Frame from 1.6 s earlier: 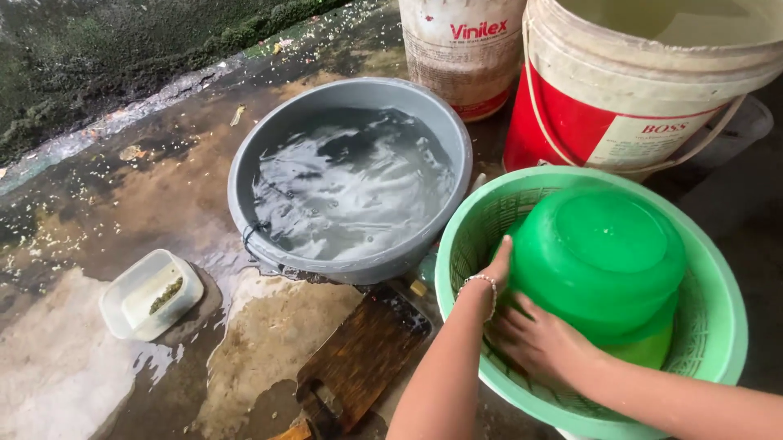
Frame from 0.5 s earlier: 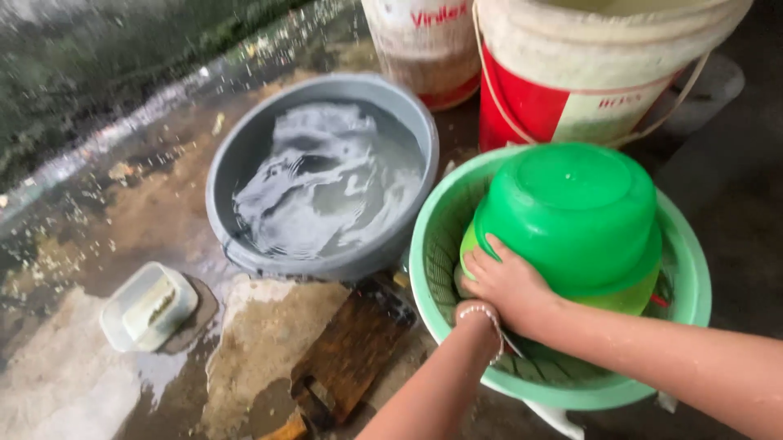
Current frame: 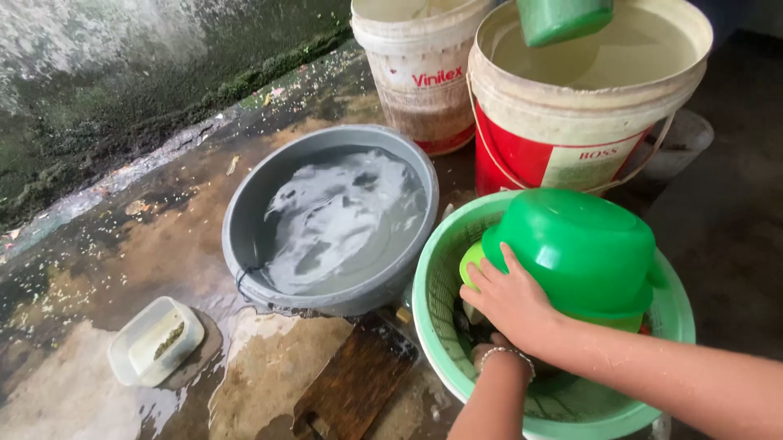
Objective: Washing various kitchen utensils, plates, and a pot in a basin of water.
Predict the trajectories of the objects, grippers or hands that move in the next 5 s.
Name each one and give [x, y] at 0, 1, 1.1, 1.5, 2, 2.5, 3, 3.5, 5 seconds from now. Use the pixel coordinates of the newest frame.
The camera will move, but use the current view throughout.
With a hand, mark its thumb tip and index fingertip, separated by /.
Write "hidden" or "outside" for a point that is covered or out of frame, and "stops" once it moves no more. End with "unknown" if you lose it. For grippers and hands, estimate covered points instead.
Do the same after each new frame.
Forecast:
dark green plastic bowl: [573, 254] [583, 257] [580, 261] [579, 254] [581, 256] [585, 257] [582, 258] [568, 259] [561, 273]
lime green plastic container: [480, 269] [485, 259] [482, 260] [484, 252] [484, 250] [486, 248] [487, 249] [479, 254] [497, 323]
metal spoons: hidden hidden hidden hidden hidden hidden hidden [458, 337] [490, 220]
left hand: [516, 338]/[493, 330] [504, 278]/[502, 265] [507, 278]/[505, 265] [510, 287]/[502, 282] [503, 305]/[483, 309] [496, 307]/[460, 325] [468, 315]/[460, 324] [453, 289]/[451, 296] [473, 223]/[470, 217]
right hand: [498, 311]/[469, 283] [507, 303]/[474, 278] [503, 307]/[472, 280] [506, 301]/[474, 274] [508, 301]/[487, 280] [511, 300]/[493, 281] [514, 296]/[486, 273] [502, 302]/[473, 280] [516, 328]/[494, 311]

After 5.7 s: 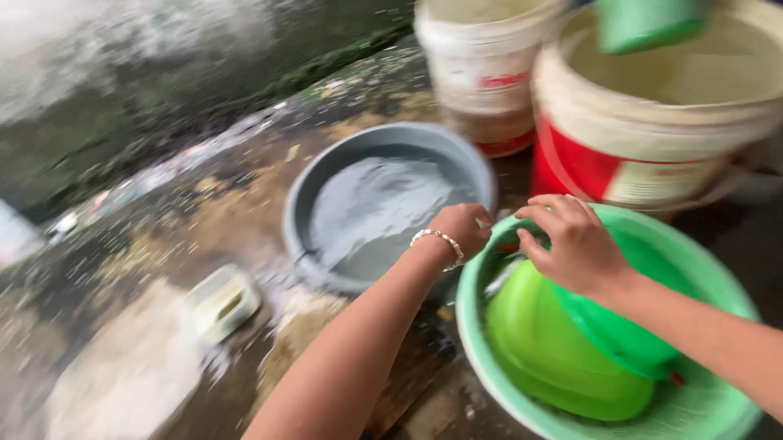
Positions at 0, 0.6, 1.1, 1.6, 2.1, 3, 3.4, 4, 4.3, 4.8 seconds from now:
knife with wooden handle: hidden outside [298, 439] [281, 360] [260, 321] [385, 241] [401, 239] [419, 235] [425, 241] [382, 238]
left hand: [484, 231]/[486, 224] [312, 356]/[312, 351] [325, 416]/[331, 438] [310, 391]/[298, 395] [260, 358]/[256, 340] [403, 255]/[401, 266] [398, 258]/[395, 264] [382, 259]/[382, 256] [295, 316]/[284, 313] [344, 355]/[346, 352]
right hand: [523, 233]/[522, 211] [329, 308]/[335, 304] [337, 344]/[343, 349] [414, 244]/[422, 247] [314, 254]/[314, 257] [389, 230]/[396, 252] [397, 247]/[411, 256] [412, 216]/[419, 225] [416, 226]/[427, 240] [405, 247]/[410, 237]

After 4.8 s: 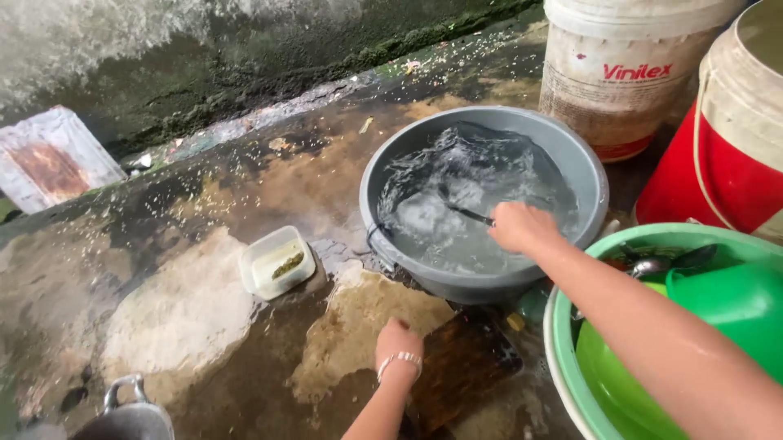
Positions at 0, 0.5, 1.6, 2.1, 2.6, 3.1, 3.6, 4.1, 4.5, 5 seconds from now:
knife with wooden handle: [480, 218] hidden outside [615, 253] [605, 274] stops
dark wooden cutting board: [459, 364] [459, 364] [441, 357] [447, 354] [443, 345] [403, 310] [369, 275] [374, 301] [342, 169] [458, 226]
left hand: [404, 329]/[404, 327] [408, 329]/[411, 326] [399, 353]/[379, 348] [398, 369]/[371, 363] [387, 346]/[381, 360] [354, 283]/[353, 295] [349, 265]/[354, 257] [355, 286]/[347, 292] [327, 115]/[338, 98] [417, 233]/[413, 236]
right hand: [491, 232]/[495, 222] [524, 234]/[525, 220] outside [620, 230]/[606, 230] [564, 196]/[578, 179] [472, 220]/[465, 234] [461, 219]/[466, 220] [338, 256]/[334, 257] [394, 173]/[410, 143] [447, 239]/[439, 218]

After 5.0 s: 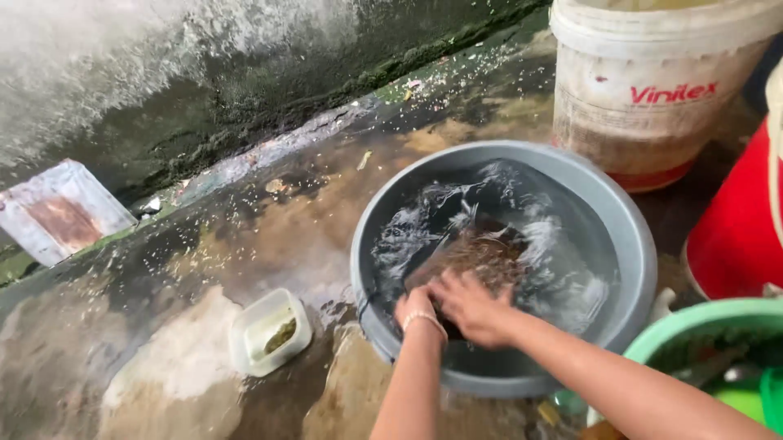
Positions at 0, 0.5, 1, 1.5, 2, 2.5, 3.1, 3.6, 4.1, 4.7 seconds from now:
dark wooden cutting board: [471, 266] [449, 264] [443, 252] [640, 175] outside outside outside outside outside hidden
left hand: [423, 282]/[419, 284] [403, 268]/[425, 283] [399, 277]/[427, 262] [508, 253]/[504, 254] [572, 295]/[569, 269] [578, 318]/[574, 272] outside outside [602, 399]/[600, 370] [284, 438]/[284, 424]
right hand: [457, 293]/[447, 266] [481, 256]/[469, 242] [456, 256]/[447, 237] [645, 110]/[644, 106] outside outside outside outside [708, 399]/[686, 318] outside/[270, 416]

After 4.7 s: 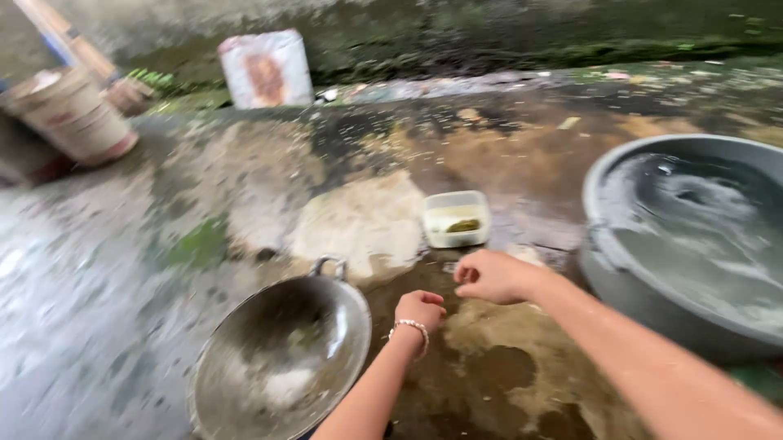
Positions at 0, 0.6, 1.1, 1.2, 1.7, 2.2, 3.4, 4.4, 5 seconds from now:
metal wok with two handles: [281, 361] [283, 357] [378, 291] [410, 286] [496, 300] [513, 342] [526, 334] [545, 266] [500, 250]
left hand: [443, 311]/[442, 303] [227, 388]/[178, 402] [303, 320]/[300, 327] [344, 318]/[349, 325] [423, 320]/[424, 323] [442, 370]/[440, 372] [604, 429]/[560, 362] [491, 242]/[491, 245] [459, 231]/[459, 241]
right hand: [461, 294]/[462, 283] [361, 331]/[372, 335] [454, 286]/[457, 289] [488, 278]/[493, 282] [712, 289]/[706, 292] [493, 311]/[490, 324] [671, 275]/[661, 288] [595, 204]/[553, 215] [548, 248]/[523, 254]

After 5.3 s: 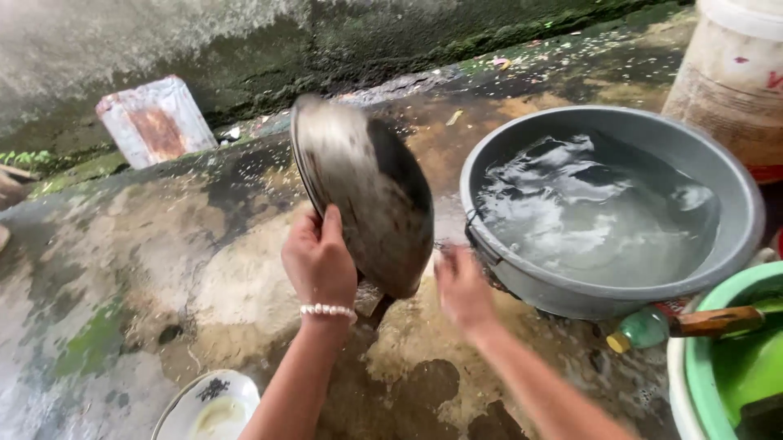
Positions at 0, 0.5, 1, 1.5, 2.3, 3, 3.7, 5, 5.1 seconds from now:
metal wok with two handles: [365, 196] [566, 132] [607, 221] [629, 209] [621, 225] [627, 241] [609, 223] [558, 159] [574, 145]
left hand: [330, 206]/[339, 222] [522, 123]/[528, 132] [551, 242]/[504, 236] [615, 286]/[594, 259] [592, 295]/[587, 270] [614, 297]/[610, 292] [601, 292]/[599, 283] [498, 129]/[512, 174] [496, 121]/[510, 169]
right hand: [439, 259]/[444, 248] [602, 185]/[598, 135] [675, 184]/[730, 152] [618, 203]/[620, 173] [595, 210]/[613, 187] [585, 199]/[580, 187] [649, 277]/[637, 265] [607, 96]/[593, 87] [660, 108]/[622, 112]

